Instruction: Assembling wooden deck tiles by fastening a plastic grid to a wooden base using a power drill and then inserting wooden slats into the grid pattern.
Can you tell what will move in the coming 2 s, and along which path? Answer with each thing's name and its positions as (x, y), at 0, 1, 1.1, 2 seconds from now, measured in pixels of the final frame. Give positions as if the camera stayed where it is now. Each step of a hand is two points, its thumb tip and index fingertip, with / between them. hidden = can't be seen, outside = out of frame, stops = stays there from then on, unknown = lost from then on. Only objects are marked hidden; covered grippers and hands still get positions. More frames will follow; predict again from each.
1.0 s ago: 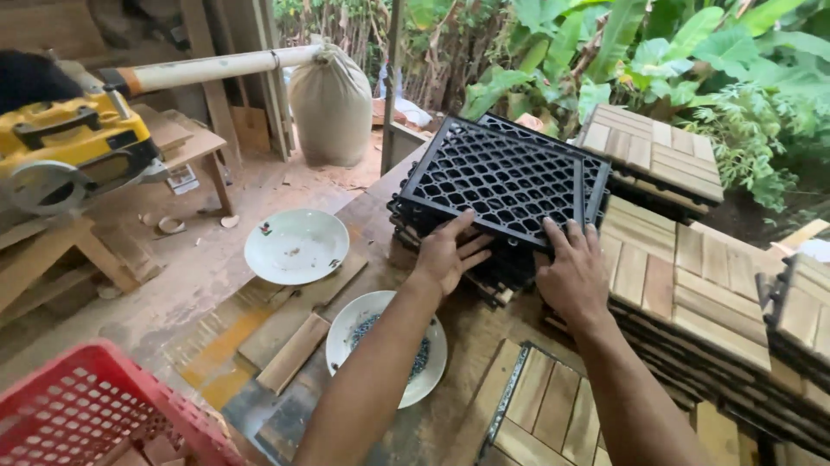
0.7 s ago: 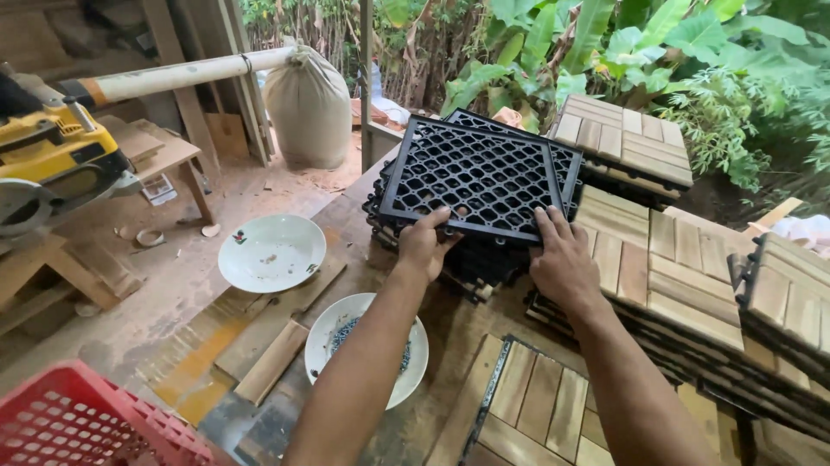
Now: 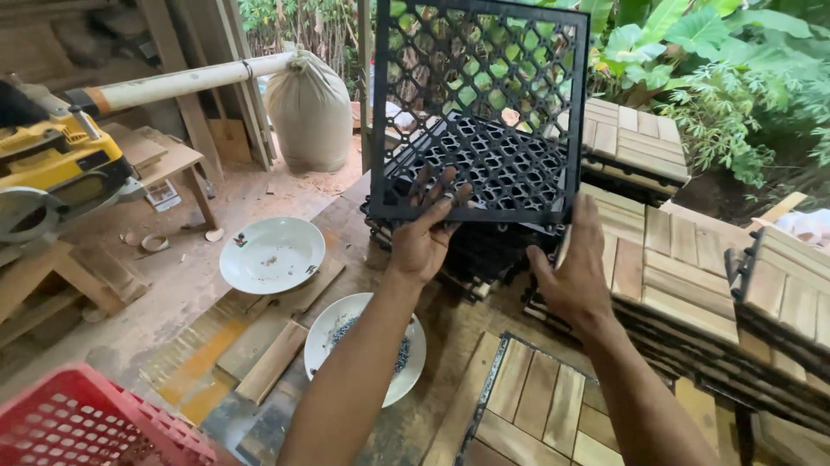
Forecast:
black plastic grid: (477, 110) (620, 391) (601, 416) outside
left hand: (447, 203)/(431, 167) (484, 394)/(478, 363) (494, 421)/(489, 396) outside/(465, 428)
right hand: (530, 244)/(579, 187) outside outside outside

